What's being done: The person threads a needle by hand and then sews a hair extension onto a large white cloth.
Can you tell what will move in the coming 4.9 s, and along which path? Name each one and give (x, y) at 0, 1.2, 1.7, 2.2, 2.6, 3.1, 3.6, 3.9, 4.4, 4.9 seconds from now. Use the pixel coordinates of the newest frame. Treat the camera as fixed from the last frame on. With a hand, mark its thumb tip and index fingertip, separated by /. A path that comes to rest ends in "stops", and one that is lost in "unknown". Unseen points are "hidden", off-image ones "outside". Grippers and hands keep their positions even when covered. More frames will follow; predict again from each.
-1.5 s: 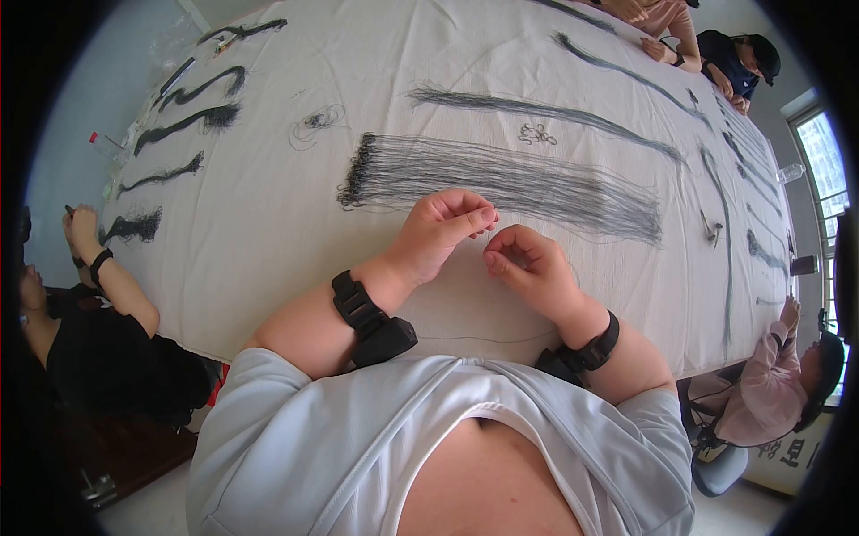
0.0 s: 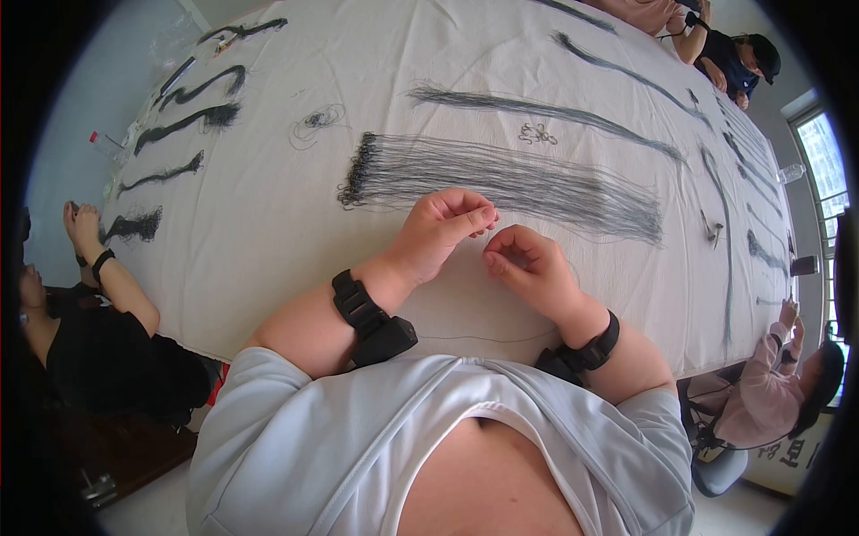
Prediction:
small metal hook needle: (495, 220) (504, 233) (504, 234) (504, 235) (505, 235) hidden hidden hidden (502, 235) (489, 208)
left hand: (488, 213)/(491, 212) (496, 232)/(502, 233) (498, 240)/(506, 239) (501, 239)/(507, 242) (496, 233)/(505, 240) (498, 238)/(504, 241) (496, 241)/(503, 242) (497, 241)/(504, 242) (493, 232)/(496, 233) (476, 203)/(484, 206)
right hand: (489, 260)/(489, 253) (514, 236)/(510, 224) (513, 240)/(510, 231) (510, 238)/(511, 236) (509, 239)/(508, 236) (513, 236)/(511, 231) (511, 237)/(510, 233) (513, 236)/(510, 232) (530, 219)/(525, 218) (500, 294)/(494, 280)

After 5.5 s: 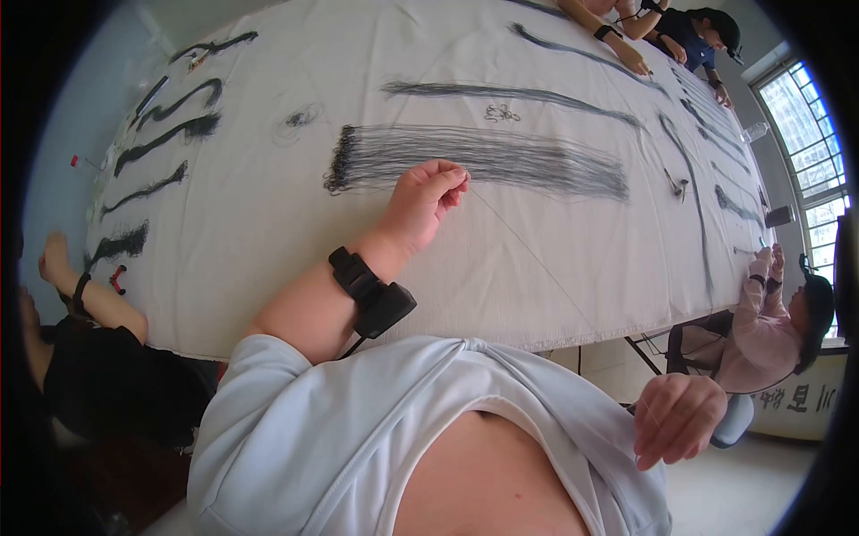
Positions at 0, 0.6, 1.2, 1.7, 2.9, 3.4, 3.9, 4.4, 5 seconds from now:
thin black thread: (544, 268) (534, 225) (519, 201) (588, 209) (594, 212) (511, 218) (517, 230) (521, 248) (520, 247)
left hand: (457, 172)/(463, 175) (470, 184)/(474, 188) (465, 181)/(470, 184) (460, 176)/(465, 178) (465, 177)/(469, 180) (467, 182)/(471, 184) (465, 178)/(468, 180) (485, 206)/(488, 203) (480, 205)/(482, 203)
right hand: (690, 456)/(668, 456) (592, 195)/(586, 194) (569, 193)/(562, 192) (650, 250)/(643, 250) (701, 251)/(698, 248) (519, 182)/(518, 176) (524, 186)/(518, 184) (506, 209)/(501, 209) (504, 205)/(505, 202)

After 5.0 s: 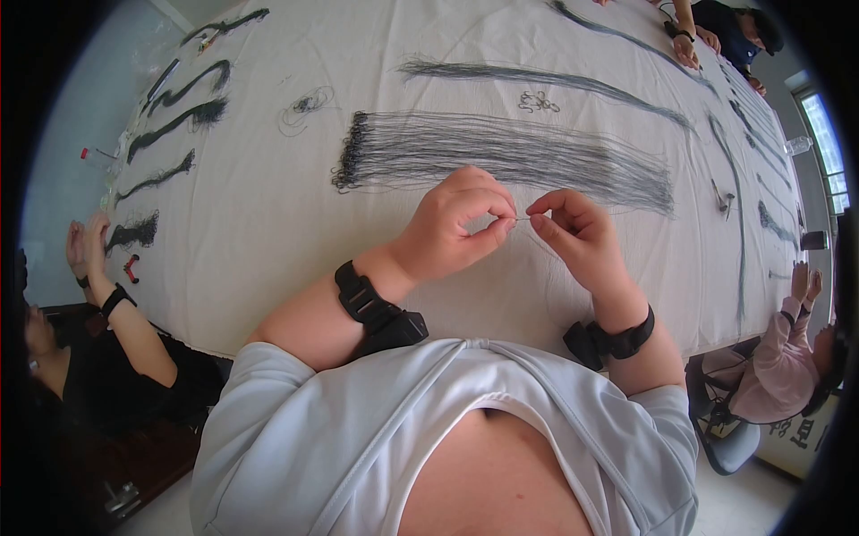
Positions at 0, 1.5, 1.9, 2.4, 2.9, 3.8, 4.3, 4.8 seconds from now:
thin black thread: (548, 275) (548, 253) (548, 255) (547, 284) (537, 280) stops
small metal hook needle: (519, 220) (508, 200) (512, 208) (513, 232) stops
left hand: (505, 221)/(507, 221) (496, 203)/(496, 202) (499, 212)/(502, 209) (501, 240)/(504, 231) (499, 242)/(503, 236) (502, 241)/(505, 233) (503, 243)/(506, 237) (505, 245)/(513, 232)
right hand: (534, 220)/(535, 216) (542, 210)/(544, 203) (548, 212)/(551, 207) (537, 234)/(540, 230) (528, 241)/(532, 236) (530, 234)/(531, 230) stops

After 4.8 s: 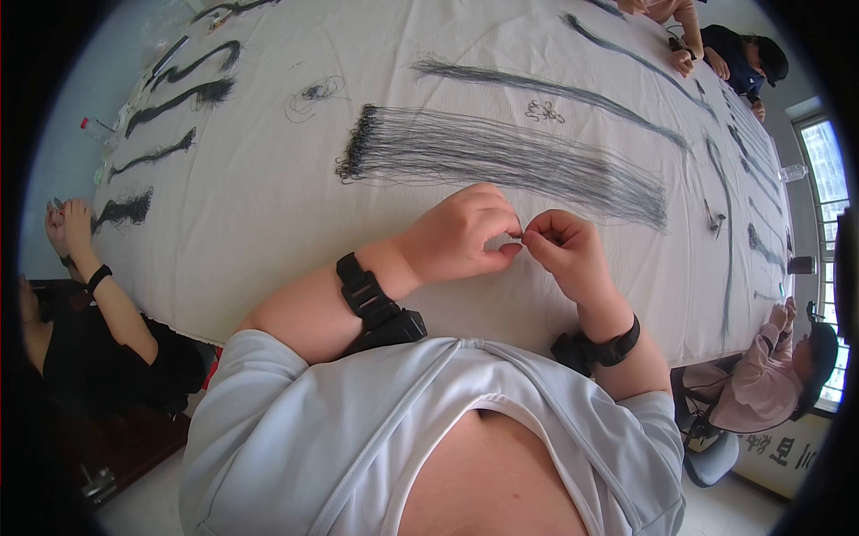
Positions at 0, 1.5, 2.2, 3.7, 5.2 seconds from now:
thin black thread: (534, 281) (534, 281) (535, 280) (538, 268) (518, 268)

